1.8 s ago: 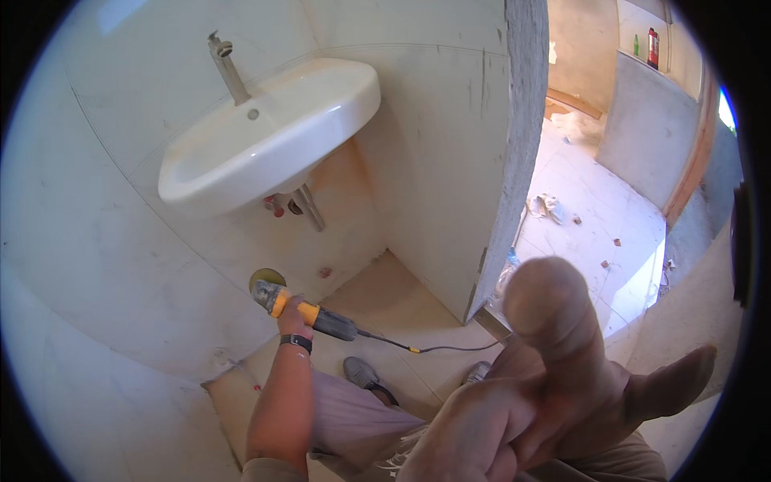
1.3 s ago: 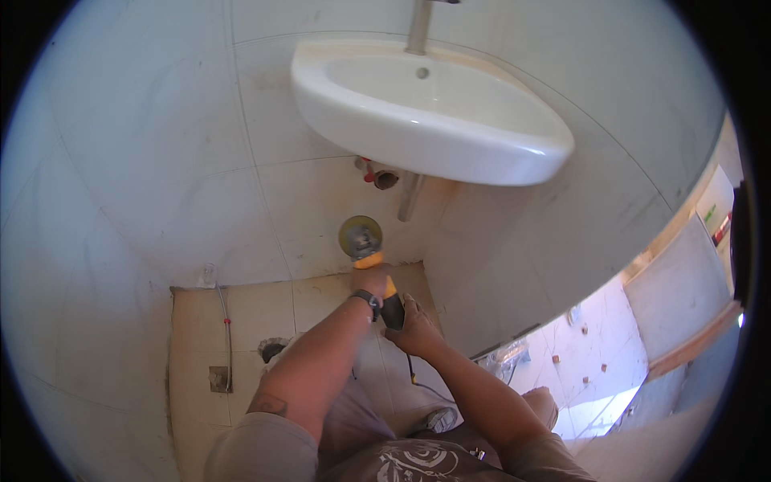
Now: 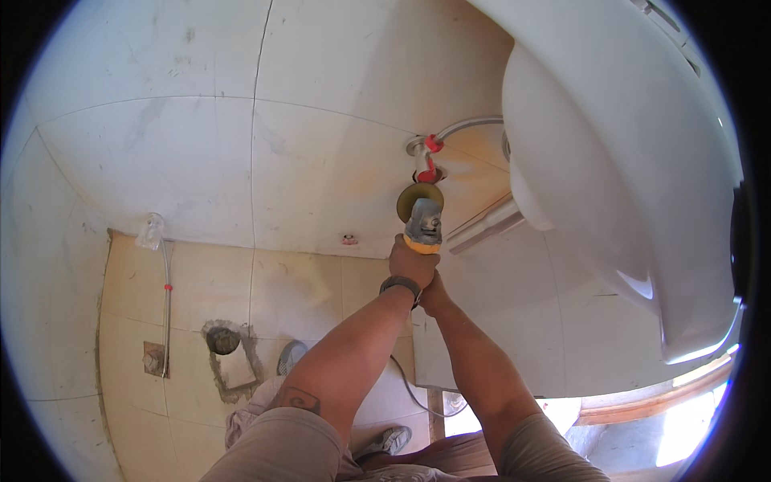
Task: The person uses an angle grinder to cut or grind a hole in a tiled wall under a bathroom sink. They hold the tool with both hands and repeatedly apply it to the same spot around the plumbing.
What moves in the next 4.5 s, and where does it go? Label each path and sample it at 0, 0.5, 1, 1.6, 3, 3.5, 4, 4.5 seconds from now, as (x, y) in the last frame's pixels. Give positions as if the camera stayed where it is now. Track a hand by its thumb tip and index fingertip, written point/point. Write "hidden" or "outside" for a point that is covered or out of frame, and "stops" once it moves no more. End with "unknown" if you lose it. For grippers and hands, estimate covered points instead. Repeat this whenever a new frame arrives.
yellow and black angle grinder: (422, 245) (423, 244) (423, 238) (430, 230) stops
left hand: (436, 256)/(408, 241) (438, 257)/(410, 242) (439, 251)/(411, 236) (445, 246)/(419, 227) stops
right hand: (401, 283)/(409, 264) (402, 285)/(414, 264) (405, 278)/(416, 257) (405, 268)/(421, 246) stops

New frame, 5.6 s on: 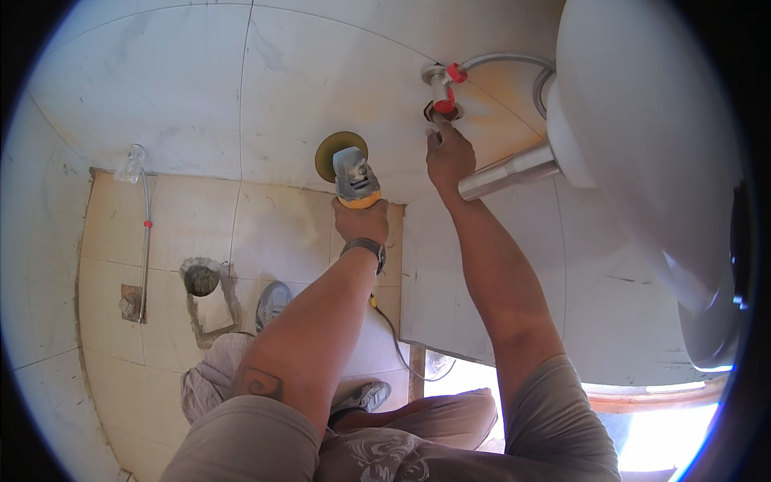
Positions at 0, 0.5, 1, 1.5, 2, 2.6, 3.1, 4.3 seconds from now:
yellow and black angle grinder: (359, 199) (365, 205) (375, 206) (423, 194) (424, 187) (425, 189) stops
left hand: (381, 201)/(349, 195) (389, 210)/(356, 200) (396, 212)/(367, 199) (436, 211)/(410, 187) (437, 204)/(409, 180) (436, 206)/(411, 182) stops
right hand: (430, 134)/(439, 113) (421, 136)/(431, 120) (419, 231)/(425, 205) (390, 239)/(413, 209) (391, 234)/(413, 204) (392, 233)/(416, 204) (395, 228)/(419, 204) (396, 234)/(420, 209)

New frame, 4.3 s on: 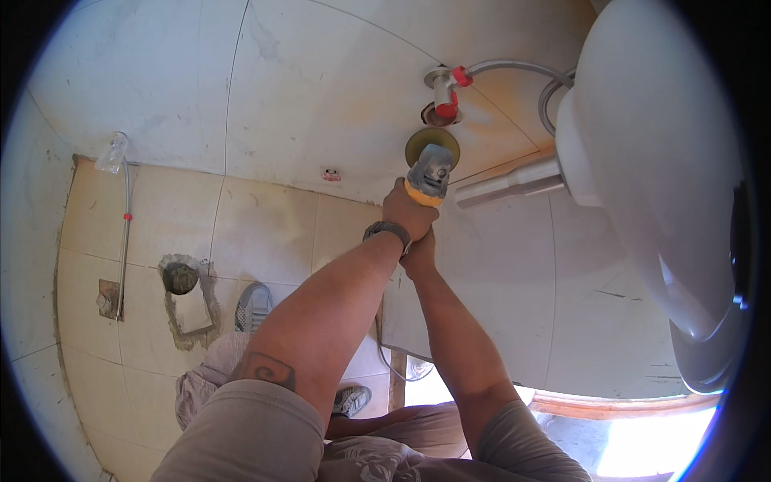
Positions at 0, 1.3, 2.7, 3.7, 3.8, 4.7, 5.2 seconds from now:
right hand: (386, 235)/(412, 211) (387, 232)/(412, 208) (392, 235)/(417, 206) (397, 231)/(411, 209) (391, 238)/(409, 209) (394, 226)/(404, 207) (402, 222)/(405, 208)

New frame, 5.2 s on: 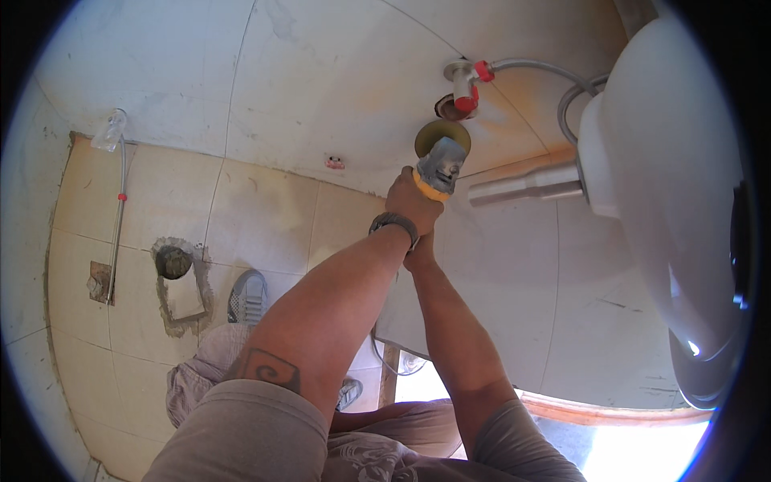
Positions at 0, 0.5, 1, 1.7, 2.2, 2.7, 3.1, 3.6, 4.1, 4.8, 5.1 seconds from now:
left hand: (436, 205)/(414, 179) (435, 205)/(414, 179) (437, 206)/(415, 180) (438, 204)/(417, 179) (439, 204)/(420, 179) (440, 202)/(419, 176) (440, 202)/(417, 174) (439, 200)/(416, 172) (442, 197)/(418, 169) (445, 198)/(420, 170) (448, 194)/(422, 167)
right hand: (404, 217)/(407, 202) (392, 222)/(409, 199) (399, 220)/(409, 203) (404, 217)/(410, 199) (414, 211)/(411, 199) (407, 212)/(411, 198) (406, 213)/(412, 197) (407, 211)/(413, 195) (401, 215)/(417, 193) stops

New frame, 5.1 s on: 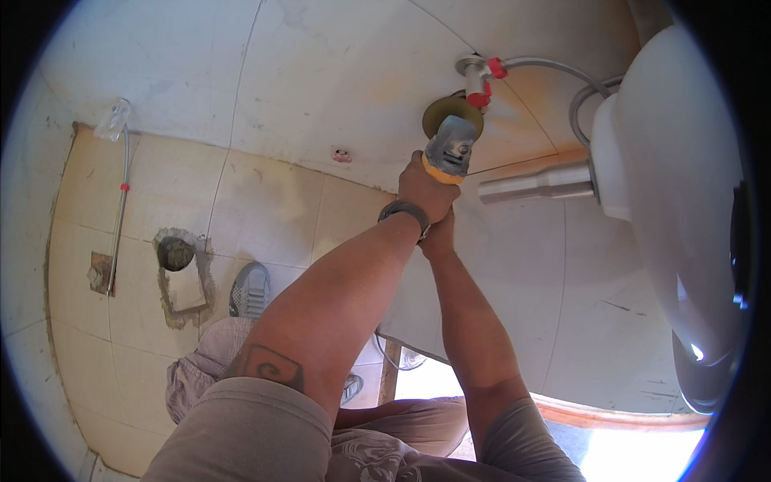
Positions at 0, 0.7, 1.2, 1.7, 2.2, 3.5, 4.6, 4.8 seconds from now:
yellow and black angle grinder: (441, 172) (446, 175) (444, 177) (442, 179) (444, 174) (447, 153) (448, 141) (453, 143)
right hand: (410, 209)/(429, 187) (424, 199)/(431, 184) (404, 208)/(432, 188) (401, 214)/(434, 191) (403, 211)/(438, 185) (412, 188)/(440, 165) (414, 180)/(442, 157) (416, 179)/(443, 157)

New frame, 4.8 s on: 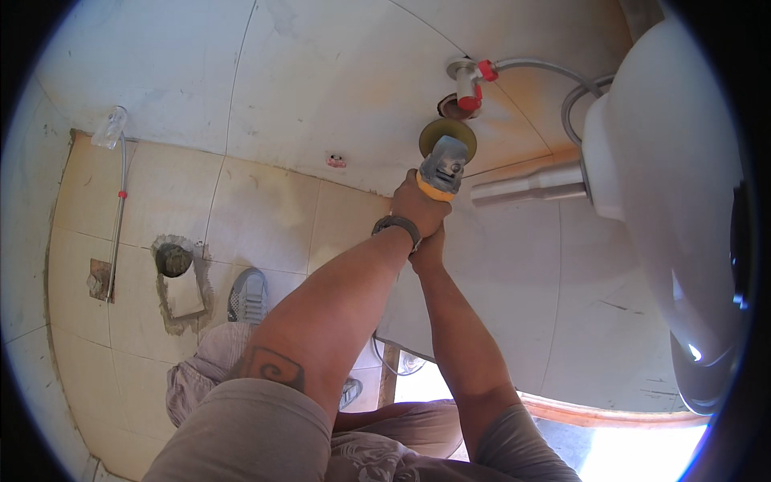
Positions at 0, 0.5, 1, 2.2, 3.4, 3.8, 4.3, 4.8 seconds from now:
yellow and black angle grinder: (435, 189) (437, 183) (442, 175) (352, 291) (307, 441) (311, 436) (318, 405) (322, 395)
left hand: (446, 207)/(421, 178) (447, 200)/(423, 173) (450, 191)/(427, 165) (368, 276)/(358, 265) (301, 432)/(314, 409) (308, 429)/(317, 409) (328, 403)/(327, 388) (338, 396)/(333, 378)
right hand: (393, 230)/(424, 202) (395, 222)/(424, 196) (406, 210)/(422, 189) (366, 382)/(365, 335) outside/(319, 468) outside/(310, 458) (317, 458)/(314, 435) (319, 445)/(317, 426)

